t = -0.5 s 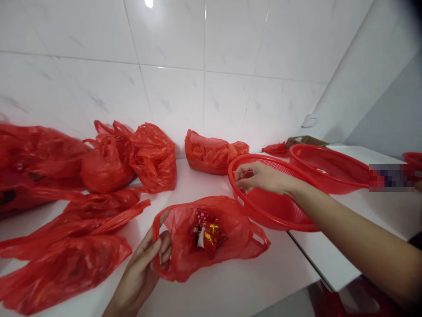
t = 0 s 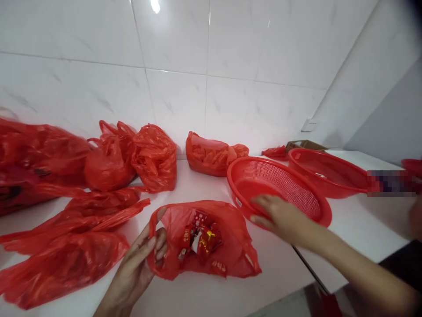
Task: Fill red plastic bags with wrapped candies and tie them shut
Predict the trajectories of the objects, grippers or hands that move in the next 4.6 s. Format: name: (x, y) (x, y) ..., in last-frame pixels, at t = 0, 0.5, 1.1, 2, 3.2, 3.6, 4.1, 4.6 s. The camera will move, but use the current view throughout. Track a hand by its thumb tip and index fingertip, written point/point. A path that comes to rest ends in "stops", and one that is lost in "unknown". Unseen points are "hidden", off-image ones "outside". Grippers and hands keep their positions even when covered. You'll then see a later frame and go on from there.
red plastic bag: (204, 240) (203, 243) (198, 226) (192, 222) (190, 238) (190, 233) (194, 221) (201, 222)
red plastic colander basket: (277, 192) (290, 191) (287, 200) stops
left hand: (157, 234)/(159, 211) (160, 248)/(165, 232) (148, 178)/(157, 180) (179, 161)/(180, 139) (175, 193)/(186, 186) (142, 227)/(138, 243) (178, 198)/(179, 201) (185, 202)/(187, 210)
right hand: (251, 218)/(246, 202) (267, 225)/(258, 204) (253, 170)/(249, 163) (204, 142)/(202, 124) (187, 192)/(180, 186) (221, 194)/(223, 206) (205, 201)/(207, 201) (209, 203)/(212, 204)

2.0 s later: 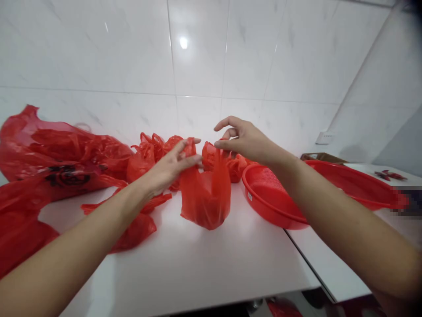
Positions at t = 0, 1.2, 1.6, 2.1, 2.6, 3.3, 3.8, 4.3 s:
red plastic bag: (206, 195) (204, 215) (203, 216) (206, 214) (212, 216) (201, 218) stops
left hand: (201, 155)/(202, 143) (194, 182)/(203, 178) (171, 205)/(167, 216) (195, 193)/(195, 196) (200, 197)/(201, 205) (186, 207)/(185, 209) (174, 203)/(171, 215) (192, 198)/(193, 186)
right hand: (217, 145)/(216, 134) (204, 182)/(198, 179) (230, 191)/(231, 202) (216, 197)/(218, 199) (220, 200)/(222, 201) (221, 206)/(221, 206) (224, 196)/(229, 205) (225, 197)/(227, 202)

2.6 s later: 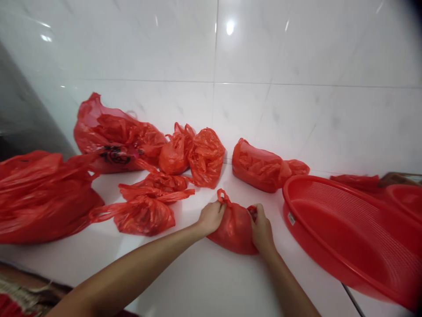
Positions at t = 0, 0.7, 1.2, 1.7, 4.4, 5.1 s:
red plastic bag: (235, 227) (221, 224) (221, 226) (222, 228) hidden hidden
tied red bag of candies: (143, 217) (143, 217) (143, 217) (143, 217) (143, 217) (65, 245)
left hand: (224, 202)/(224, 210) (207, 208)/(206, 209) (195, 202)/(191, 213) (214, 203)/(218, 189) unknown
right hand: (248, 211)/(250, 214) (247, 218)/(247, 218) (255, 209)/(259, 221) (255, 210)/(256, 216) (149, 277)/(158, 270) (148, 273)/(156, 271)

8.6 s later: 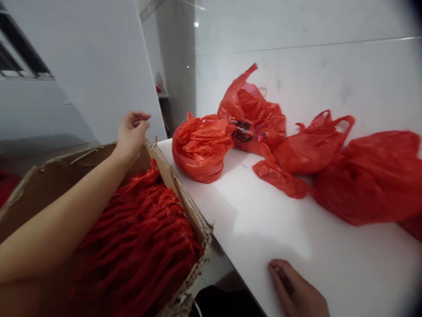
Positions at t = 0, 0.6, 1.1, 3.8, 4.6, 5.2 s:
tied red bag of candies: (281, 179) (285, 184) (281, 196) hidden hidden hidden
left hand: (148, 123)/(148, 117) (285, 182)/(282, 175) (277, 188)/(277, 184) (341, 189)/(333, 184) outside unknown
right hand: (270, 272)/(269, 271) (280, 274)/(270, 274) (277, 275)/(269, 270) outside unknown

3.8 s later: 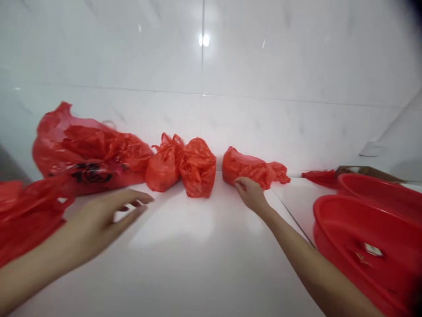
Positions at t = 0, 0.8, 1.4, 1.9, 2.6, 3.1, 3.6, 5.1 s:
red plastic colander basket: (373, 251) (373, 251) (373, 251) (373, 251) (373, 251) (373, 251) (373, 251) (304, 228)
red plastic bag: hidden (283, 133) (272, 227) (285, 240) (287, 255) (296, 295) (259, 259) hidden
left hand: (140, 209)/(148, 202) (251, 178)/(249, 166) (257, 229)/(251, 217) (216, 224)/(210, 209) (246, 218)/(246, 218) (271, 235)/(274, 237) (251, 286)/(253, 298) unknown
right hand: (237, 184)/(233, 183) (294, 127)/(283, 134) (299, 194)/(295, 198) (327, 215)/(306, 208) (343, 235)/(321, 223) (291, 235)/(281, 234) (285, 262)/(271, 231) (404, 274)/(405, 264)

